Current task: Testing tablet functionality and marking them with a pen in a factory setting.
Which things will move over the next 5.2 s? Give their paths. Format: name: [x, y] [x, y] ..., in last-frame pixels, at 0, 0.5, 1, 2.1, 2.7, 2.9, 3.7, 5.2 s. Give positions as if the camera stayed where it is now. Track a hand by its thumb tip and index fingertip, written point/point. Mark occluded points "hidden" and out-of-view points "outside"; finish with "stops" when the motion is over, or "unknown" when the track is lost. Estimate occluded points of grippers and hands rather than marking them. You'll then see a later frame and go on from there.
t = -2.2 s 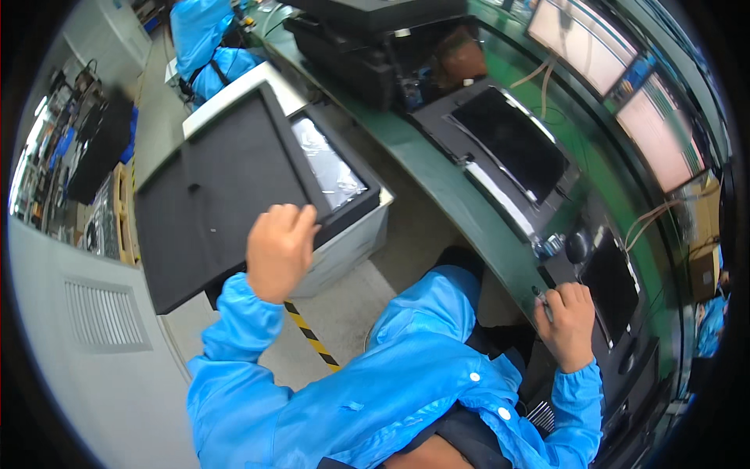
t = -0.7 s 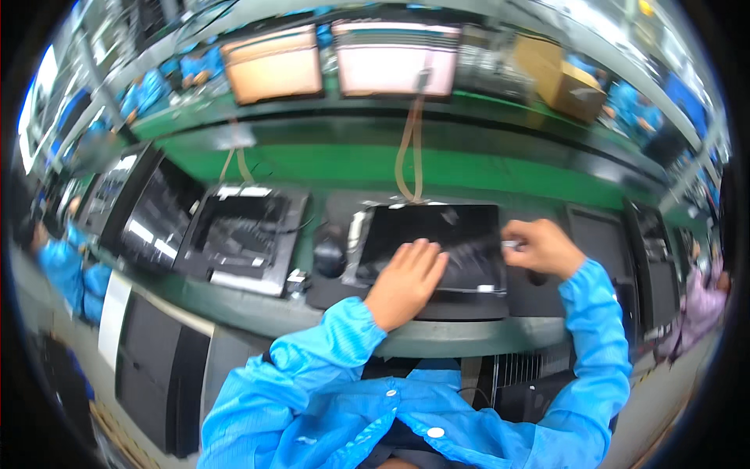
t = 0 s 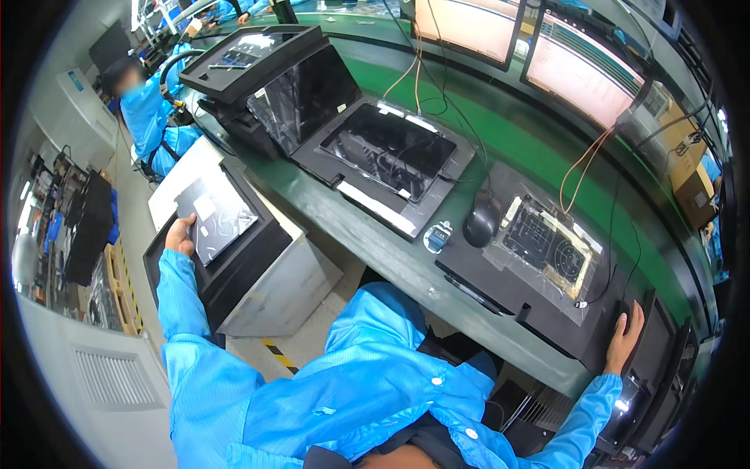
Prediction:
film-wrapped black tablet: hidden [630, 399] [630, 399] [630, 409] [568, 333] [480, 262] [436, 243] [560, 264]
black wired mouse: [625, 319] [611, 312] [610, 309] [616, 317] stops
black cable with white plug: [584, 304] [584, 304] [584, 304] [584, 304] [577, 299] [575, 298] [527, 292] [599, 292]
left hand: [190, 223]/[190, 216] [202, 208]/[189, 197] [458, 320]/[472, 318] [461, 302]/[465, 301] [516, 357]/[526, 336] [424, 287]/[436, 257] [374, 270]/[391, 245] [512, 309]/[523, 265]
right hand: [624, 315]/[634, 302] [604, 315]/[618, 302] [603, 313]/[616, 300] [666, 375]/[657, 384] [609, 278]/[602, 276] [572, 308]/[575, 293] [519, 302]/[522, 289] [591, 305]/[581, 295]

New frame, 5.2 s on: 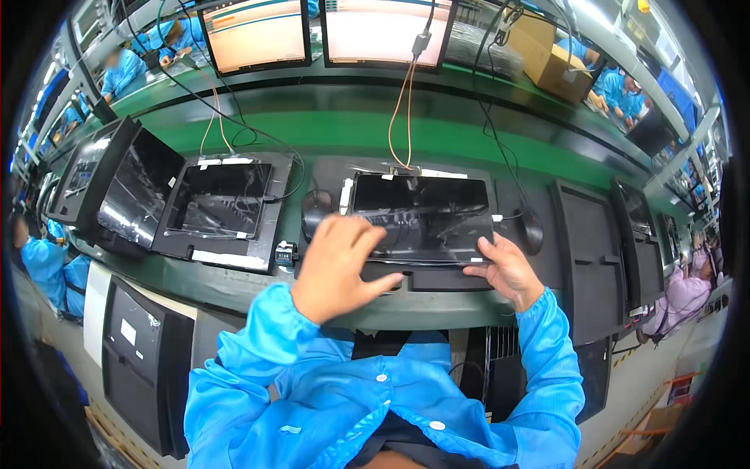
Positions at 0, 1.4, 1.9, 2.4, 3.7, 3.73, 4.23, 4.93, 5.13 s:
black pen: hidden hidden [353, 291] [352, 294] [157, 335] [158, 339] [367, 306] stops
left hand: [396, 285]/[383, 240] [373, 264]/[369, 219] [371, 258]/[369, 216] [194, 330]/[170, 312] [181, 380]/[159, 375] [180, 381]/[159, 377] [275, 352]/[267, 341] [364, 316]/[361, 282] [362, 314]/[359, 280]
right hand: [486, 237]/[473, 233] [469, 268]/[475, 250] [468, 266]/[471, 248] [377, 307]/[372, 295] [148, 346]/[147, 342] [151, 350]/[144, 343] [374, 316]/[367, 302] [376, 321]/[380, 312] [377, 320]/[379, 312]

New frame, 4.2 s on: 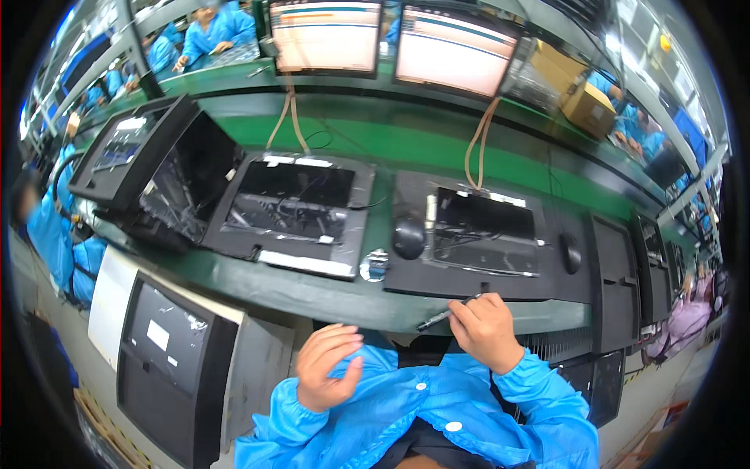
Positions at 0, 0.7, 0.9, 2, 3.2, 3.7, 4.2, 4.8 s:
black foam tray: [166, 366] [166, 366] [166, 366] [166, 366] [166, 366] [166, 366] [166, 366] [146, 348]
film-wrapped black tablet: [166, 335] [166, 335] [166, 335] [166, 335] [166, 335] [166, 335] [166, 335] [144, 313]
film-wrapped black tablet: [291, 200] [291, 200] [291, 200] [204, 226] [262, 333] [149, 405] [156, 407] [133, 382]
black pen: [448, 314] [446, 318] [443, 316] [440, 300] [402, 356] [436, 311] [428, 312] [446, 306]
left hand: [363, 359]/[359, 347] [436, 325]/[442, 291] [439, 322]/[444, 290] [203, 287]/[202, 271] [223, 346]/[223, 330] [126, 410]/[134, 406] [203, 404]/[229, 392] [161, 377]/[171, 364]
right hand: [452, 324]/[450, 310] [450, 329]/[455, 321] [452, 327]/[456, 320] [451, 313]/[457, 297] [370, 359]/[362, 343] [459, 313]/[457, 296] [447, 316]/[452, 297] [467, 312]/[470, 300]

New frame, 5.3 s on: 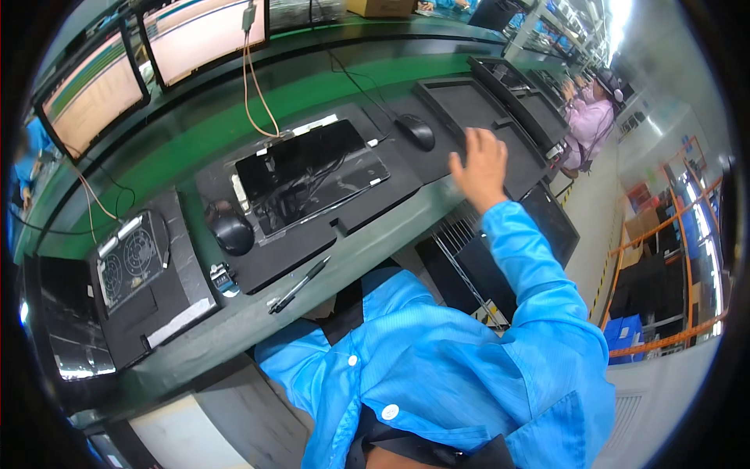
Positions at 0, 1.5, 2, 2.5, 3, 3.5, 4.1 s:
black foam tray: [480, 129] outside outside stops
right hand: [456, 157]/[469, 137] [235, 295]/[217, 272] [236, 297]/[216, 274] [236, 298]/[217, 275] [238, 299]/[218, 270] [498, 124]/[508, 116] [509, 79]/[513, 88]

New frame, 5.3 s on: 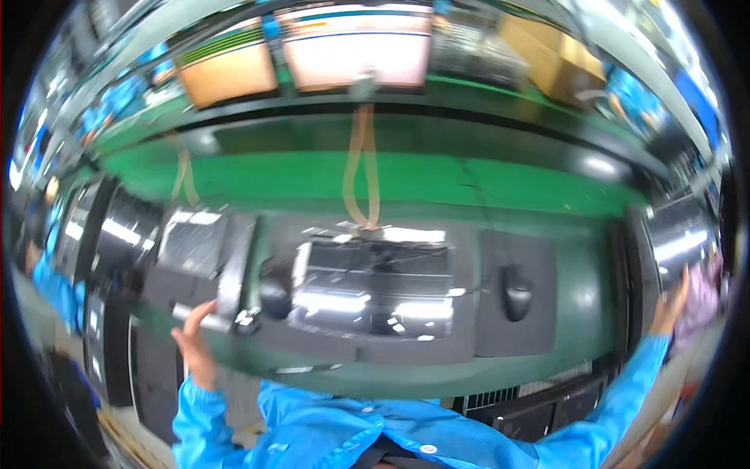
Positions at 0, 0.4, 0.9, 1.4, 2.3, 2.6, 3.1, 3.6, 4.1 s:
film-wrapped black tablet: [680, 238] [288, 349] [173, 355] [179, 346] [170, 344] [165, 334] [168, 329] [176, 270] [193, 261]
black cable with plug: [208, 279] [208, 279] [208, 279] [208, 279] [208, 279] [196, 303] [188, 331] hidden hidden
left hand: [180, 338]/[210, 315] [269, 414]/[289, 354] [187, 383]/[178, 361] [189, 373]/[181, 352] [180, 370]/[177, 352] [171, 360]/[167, 343] [174, 355]/[171, 339] [177, 283]/[184, 271] [172, 275]/[157, 260]
right hand: [676, 273]/[676, 258] [393, 351]/[392, 325] [268, 304]/[273, 268] unknown

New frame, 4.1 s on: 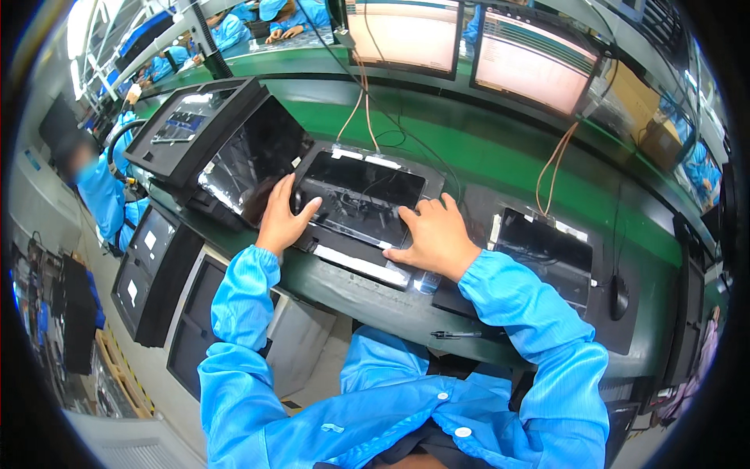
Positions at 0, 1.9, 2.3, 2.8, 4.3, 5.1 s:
film-wrapped black tablet: [545, 258] [552, 271] [210, 303] [207, 305] [350, 290] [220, 318]
black pen: [463, 335] [463, 335] [463, 335] [463, 335] [410, 360] [490, 338]
black wired mouse: [618, 297] [618, 297] [618, 297] [616, 284] [609, 323] [609, 323]
black cable with white plug: [594, 283] [631, 272] [580, 303] stops
left hand: [318, 206]/[298, 186] [548, 300]/[568, 277] [187, 320]/[189, 310] [184, 318]/[191, 309] [314, 315]/[317, 294] [193, 329]/[198, 322]
right hand: [391, 256]/[408, 218] [624, 273]/[624, 255] [623, 279]/[630, 260] [602, 287]/[615, 272] [386, 351]/[381, 340] [511, 345]/[516, 336]

